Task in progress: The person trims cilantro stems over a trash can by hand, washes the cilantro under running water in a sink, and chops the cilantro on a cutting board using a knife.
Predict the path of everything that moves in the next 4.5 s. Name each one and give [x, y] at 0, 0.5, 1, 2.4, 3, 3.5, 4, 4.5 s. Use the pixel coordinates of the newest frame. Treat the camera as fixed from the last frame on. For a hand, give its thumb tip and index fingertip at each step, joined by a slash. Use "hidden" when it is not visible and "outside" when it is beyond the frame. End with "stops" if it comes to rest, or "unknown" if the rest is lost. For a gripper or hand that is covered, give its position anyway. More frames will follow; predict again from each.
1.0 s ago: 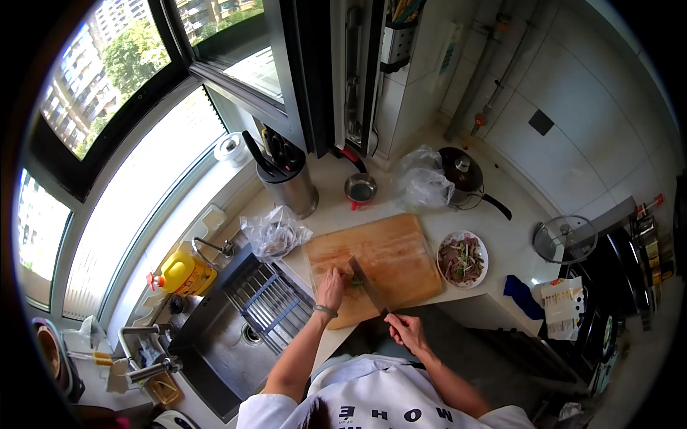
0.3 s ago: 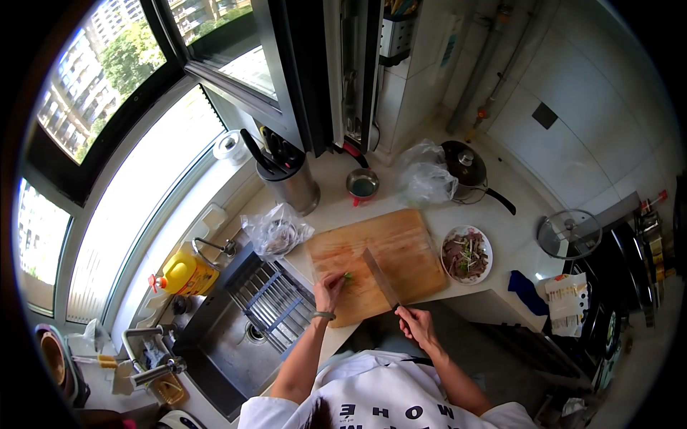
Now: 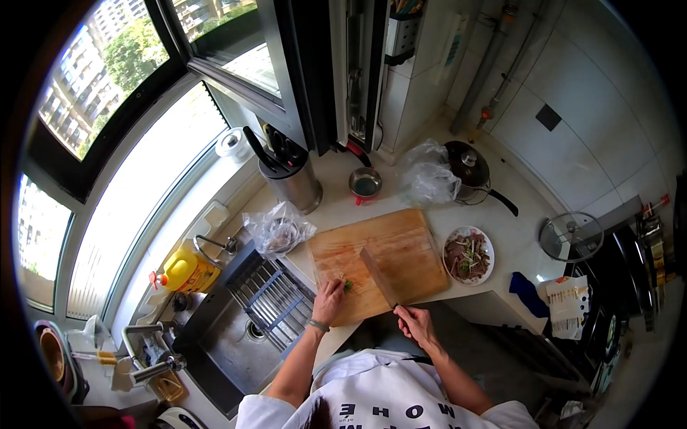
steel cleaver: [381, 281] [369, 300] [355, 295] [355, 298] [355, 300] [355, 301] [358, 286] [360, 283]
left hand: [341, 292]/[344, 283] [342, 294]/[344, 288] [340, 294]/[339, 290] [336, 291]/[330, 290] [333, 290]/[330, 288] [330, 295]/[325, 293] [336, 297]/[339, 286] [339, 301]/[343, 281]
right hand: [399, 309]/[395, 316] [382, 316]/[383, 323] [373, 315]/[378, 314] [370, 318]/[377, 327] [372, 320]/[377, 328] [368, 317]/[373, 326] [379, 305]/[374, 317] [382, 305]/[377, 316]

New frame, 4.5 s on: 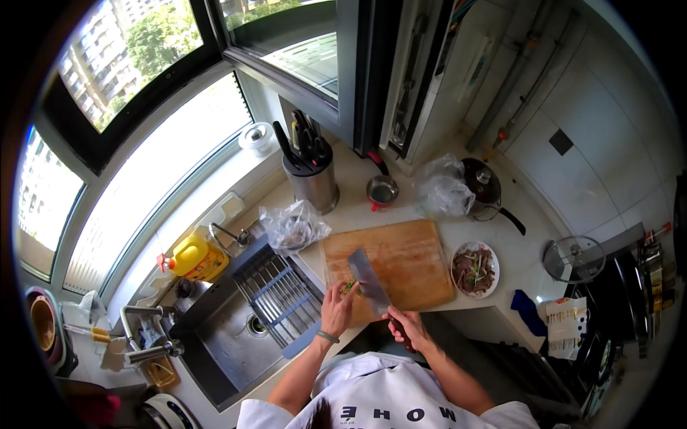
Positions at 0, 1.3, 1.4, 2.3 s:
steel cleaver: [371, 285] [396, 296] stops
left hand: [348, 302]/[355, 283] [345, 298]/[345, 288] [348, 300]/[343, 285] [357, 301]/[337, 282]
right hand: [392, 308]/[385, 319] [414, 325]/[422, 315] [413, 320]/[419, 316] [413, 319]/[402, 327]

